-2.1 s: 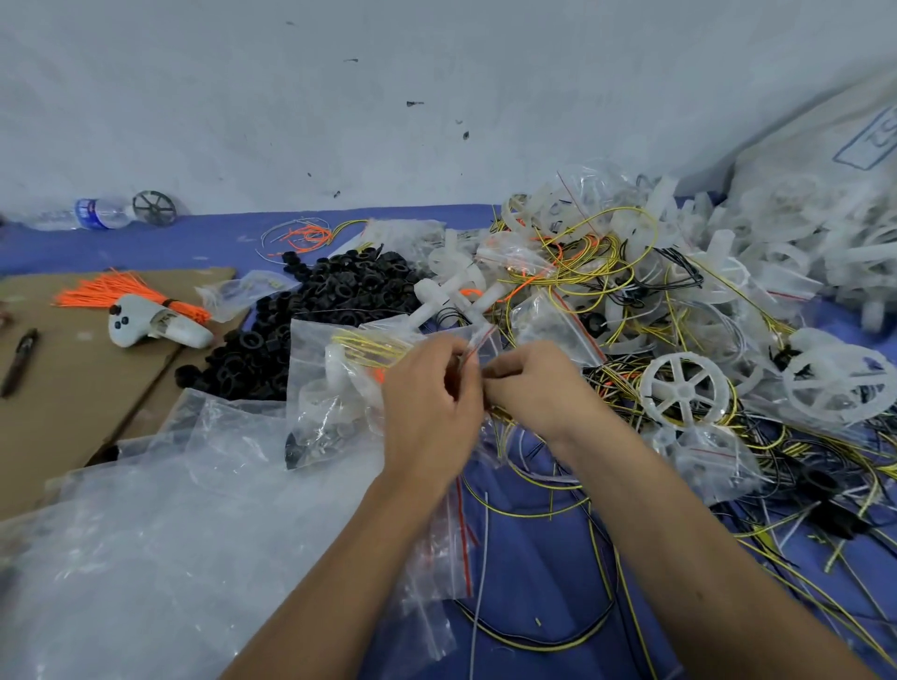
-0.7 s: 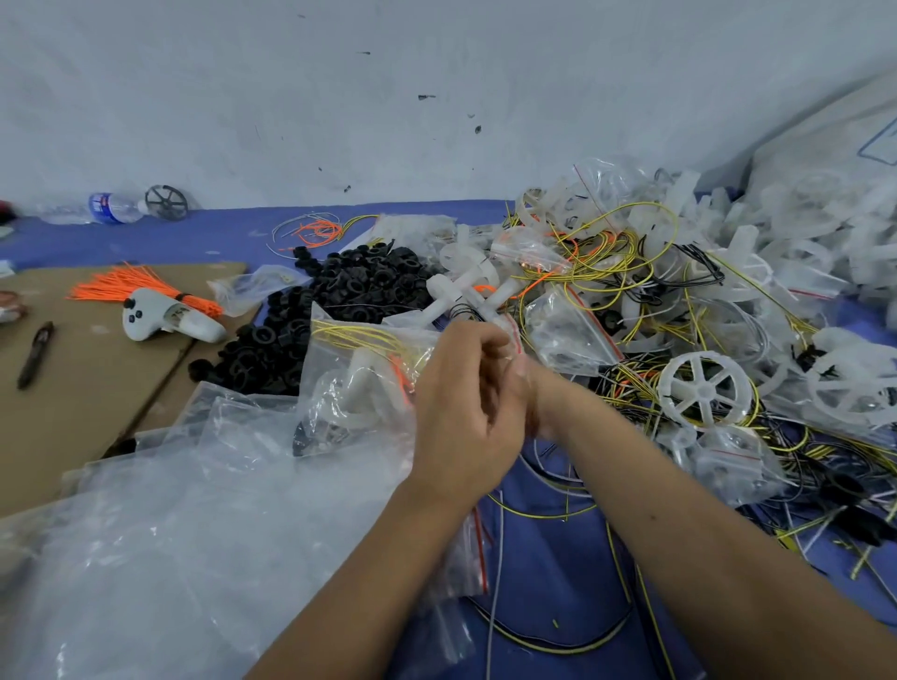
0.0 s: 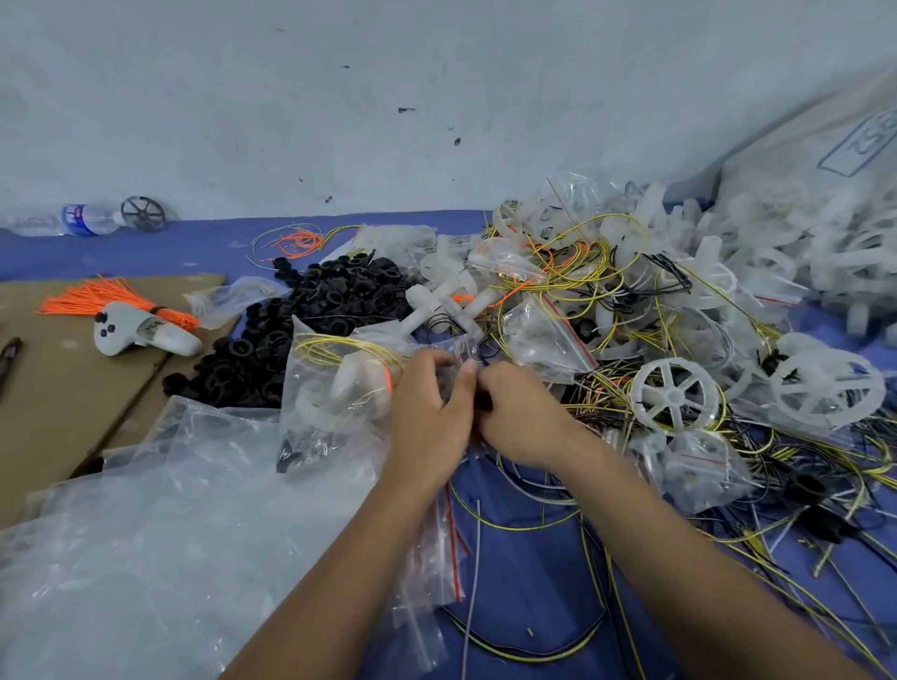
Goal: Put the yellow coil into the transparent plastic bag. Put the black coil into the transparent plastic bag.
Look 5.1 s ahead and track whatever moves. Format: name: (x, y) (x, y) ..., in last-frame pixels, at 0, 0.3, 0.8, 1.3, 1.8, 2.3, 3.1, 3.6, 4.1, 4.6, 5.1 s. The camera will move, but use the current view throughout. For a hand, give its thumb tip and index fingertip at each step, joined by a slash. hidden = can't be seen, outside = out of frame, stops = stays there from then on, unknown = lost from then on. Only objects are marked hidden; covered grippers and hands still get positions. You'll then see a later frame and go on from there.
clear zip bag with parts: (367, 397) (366, 396) (376, 396) (386, 395) (380, 396) (364, 399) (367, 397) (377, 395) stops
black wire coil: (662, 273) (662, 273) (644, 270) (651, 263) (673, 226) (501, 297) (555, 363) (589, 337) (567, 344) (547, 362) (487, 385)
loose yellow wire loop: hidden hidden hidden hidden hidden (452, 379) (495, 385) (550, 450) (563, 471) (569, 574) (569, 574)
left hand: (469, 360)/(460, 358) (478, 366)/(474, 357) (507, 400)/(482, 396) (494, 412)/(491, 416) (475, 392)/(477, 404) (450, 373)/(453, 395) (464, 380)/(461, 387) (560, 414)/(548, 451) (552, 411)/(562, 459) (494, 370)/(461, 388) (493, 377)/(483, 395)
right hand: (484, 416)/(476, 426) (482, 422)/(449, 413) (641, 305)/(644, 274) (653, 271)/(642, 273) (722, 239)/(693, 233) (561, 272)/(545, 262) (594, 326)/(579, 334) (647, 317)/(636, 321) (615, 322)/(603, 327) (586, 331)/(575, 338) (505, 378)/(491, 378)

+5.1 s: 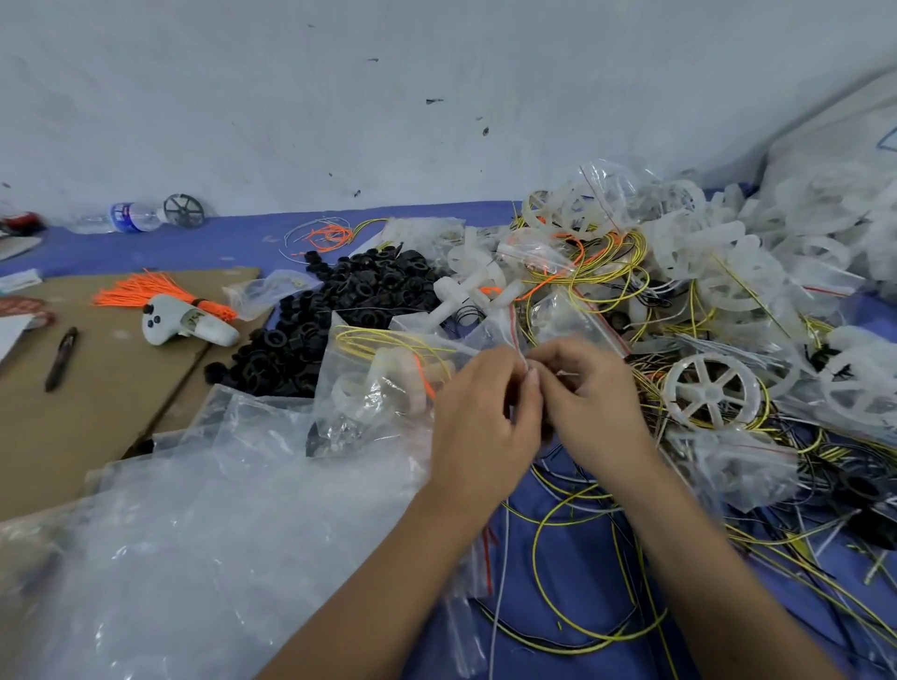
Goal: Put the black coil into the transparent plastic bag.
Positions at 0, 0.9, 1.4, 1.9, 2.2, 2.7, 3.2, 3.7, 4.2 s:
clear zip bag with parts: (406, 386) (463, 393) (479, 376) (474, 352) (475, 294) (511, 411) (502, 486) (506, 488) (512, 491)
black wire coil: (516, 376) (504, 384) (520, 373) (513, 335) (482, 258) (483, 365) (478, 423) (491, 434) (494, 435)
yellow wire coil: (392, 348) (459, 365) (456, 352) (440, 357) (450, 339) (510, 468) (495, 542) (495, 547) (496, 555)
left hand: (522, 369)/(512, 386) (427, 325)/(423, 318) (408, 314)/(415, 330) (356, 304)/(380, 324) (352, 277)/(426, 272) (459, 320)/(501, 324) (404, 303)/(490, 318) (435, 321)/(467, 344) (435, 312)/(481, 366)
right hand: (534, 369)/(520, 370) (521, 368)/(534, 387) (575, 322)/(568, 325) (567, 310)/(555, 322) (527, 177)/(512, 179) (548, 289)/(556, 269) (548, 329)/(556, 342) (571, 323)/(575, 340) (608, 314)/(603, 329)

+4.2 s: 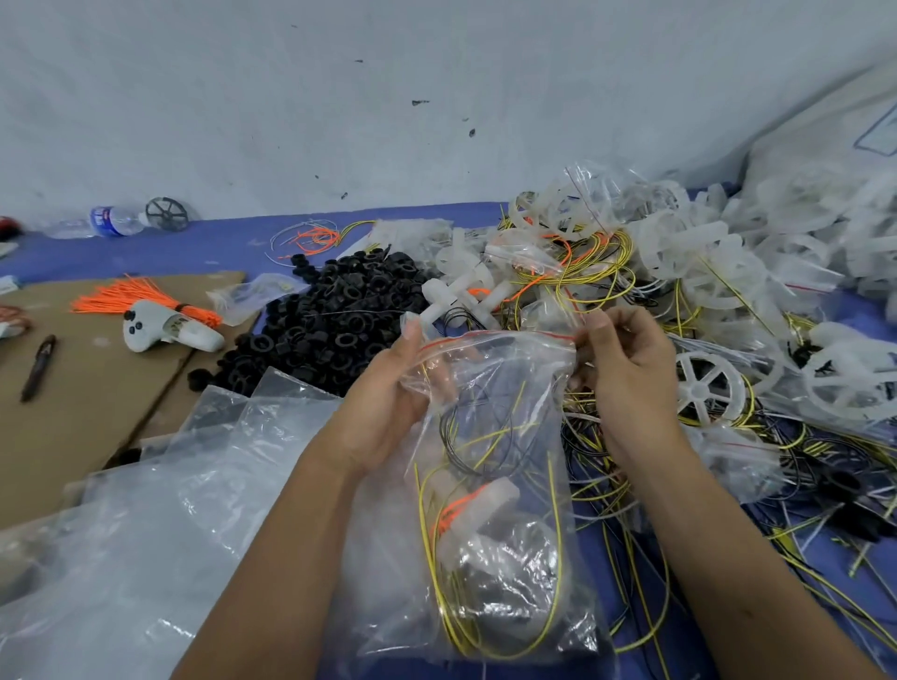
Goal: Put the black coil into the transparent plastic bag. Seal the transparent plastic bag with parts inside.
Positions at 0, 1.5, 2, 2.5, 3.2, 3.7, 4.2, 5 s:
black wire coil: (484, 437) (496, 424) (487, 420) (492, 420) (487, 420) (481, 421) stops
yellow wire coil: (488, 558) (499, 541) (493, 536) stops
left hand: (422, 315)/(470, 368) (447, 352)/(454, 381) (429, 342)/(428, 342) (418, 344)/(411, 363) (438, 334)/(422, 323) (521, 351)/(517, 348) (513, 358)/(507, 361) (501, 368)/(497, 372)
right hand: (595, 314)/(590, 329) (557, 339)/(568, 328) (557, 337)/(550, 352) (542, 358)/(530, 375) (554, 332)/(533, 350) (541, 347)/(535, 342) (527, 350)/(519, 352) (519, 359)/(513, 360)

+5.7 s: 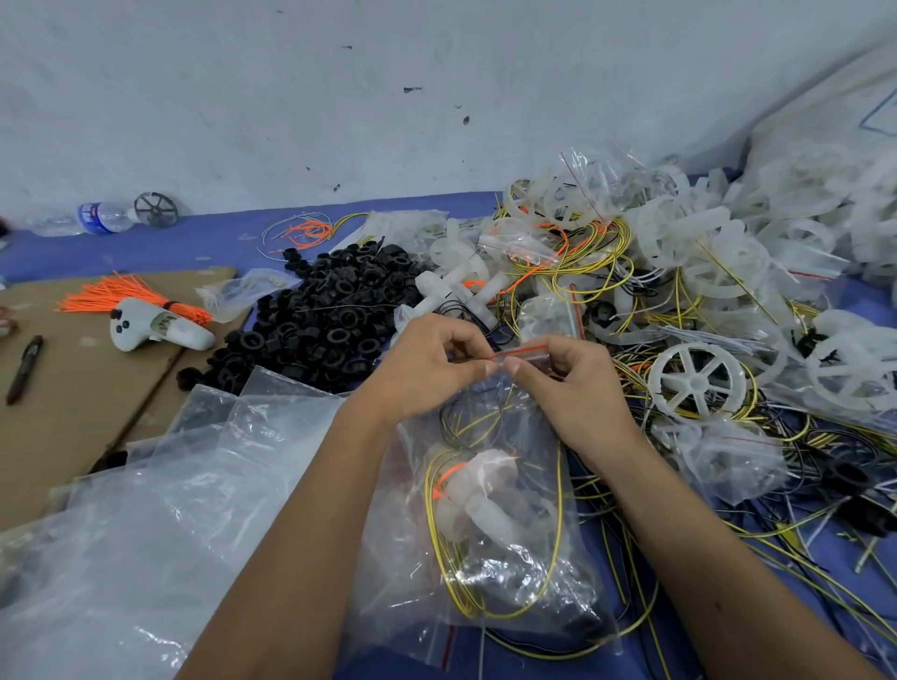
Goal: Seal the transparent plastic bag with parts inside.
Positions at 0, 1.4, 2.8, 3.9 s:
black wire coil: (479, 418) (494, 421) (500, 415) (501, 414)
left hand: (492, 369)/(492, 372) (482, 366)/(479, 366) (447, 356)/(431, 340) (467, 365)/(462, 347)
right hand: (507, 361)/(501, 357) (510, 359)/(508, 361) (525, 344)/(527, 344) (525, 344)/(528, 345)

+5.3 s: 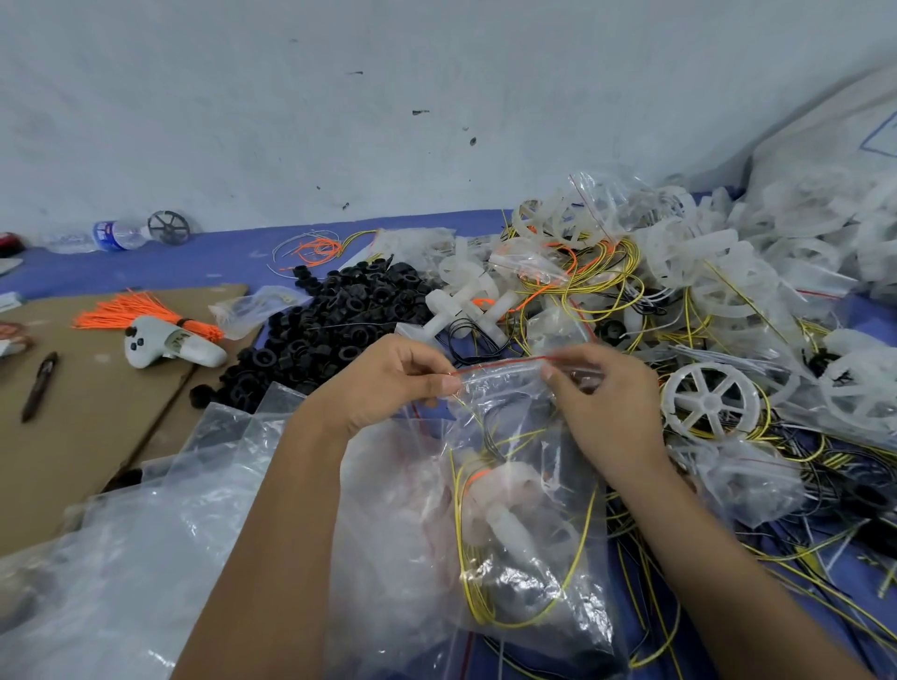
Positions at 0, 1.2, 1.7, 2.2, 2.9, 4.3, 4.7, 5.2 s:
clear zip bag with parts: (530, 508) (532, 510) (529, 502) (525, 499) (522, 497) (520, 478) (510, 469) (494, 309)
black wire coil: (516, 435) (517, 439) (514, 434) (513, 431) (514, 432) (515, 418) (501, 411) (493, 265)
yellow wire coil: (519, 547) (529, 549) (528, 548) (527, 550) (521, 553) (515, 526) (499, 525) (467, 340)
left hand: (453, 386)/(457, 389) (444, 367)/(439, 357) (448, 356)/(450, 363) (446, 344)/(447, 351) (458, 338)/(453, 343) (440, 344)/(436, 354) (454, 329)/(463, 345) (417, 234)/(468, 301)
right hand: (543, 367)/(543, 354) (454, 380)/(461, 377) (453, 352)/(465, 366) (457, 356)/(467, 378) (518, 362)/(515, 366) (516, 348)/(514, 347) (486, 372)/(500, 356) (508, 277)/(507, 281)

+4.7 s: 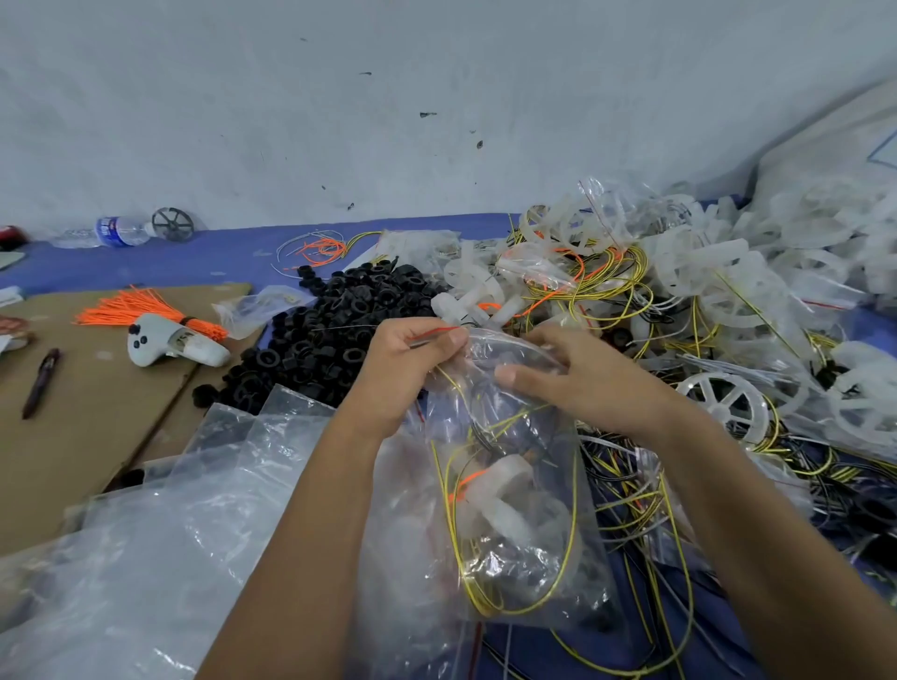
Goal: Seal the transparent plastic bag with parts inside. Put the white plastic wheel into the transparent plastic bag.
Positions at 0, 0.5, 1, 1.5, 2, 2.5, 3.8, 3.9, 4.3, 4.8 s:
clear zip bag with parts: (516, 477) (502, 314) (464, 208) (480, 217) stops
black wire coil: (507, 418) (502, 270) (505, 237) (507, 209) stops
yellow wire coil: (505, 533) (475, 346) hidden hidden hidden hidden hidden hidden hidden hidden
empty clear zip bag: hidden hidden (394, 514) (394, 514) (371, 503) (363, 449) (373, 464) (370, 463) (378, 459) (379, 457)
left hand: (461, 334)/(471, 350) (427, 238)/(476, 306) (430, 173)/(450, 195) (445, 300)/(450, 328) (480, 379)/(464, 423) (434, 326)/(420, 379) (468, 422)/(472, 437) (461, 426)/(466, 439) (462, 397)/(463, 411) (473, 414)/(474, 424)
right hand: (494, 378)/(508, 362) (517, 283)/(516, 287) (479, 169)/(482, 171) (445, 430)/(480, 431) (447, 503)/(468, 490) (464, 433)/(467, 449) (454, 453)/(494, 465) (452, 457)/(493, 467) (486, 384)/(500, 430) (474, 402)/(493, 445)

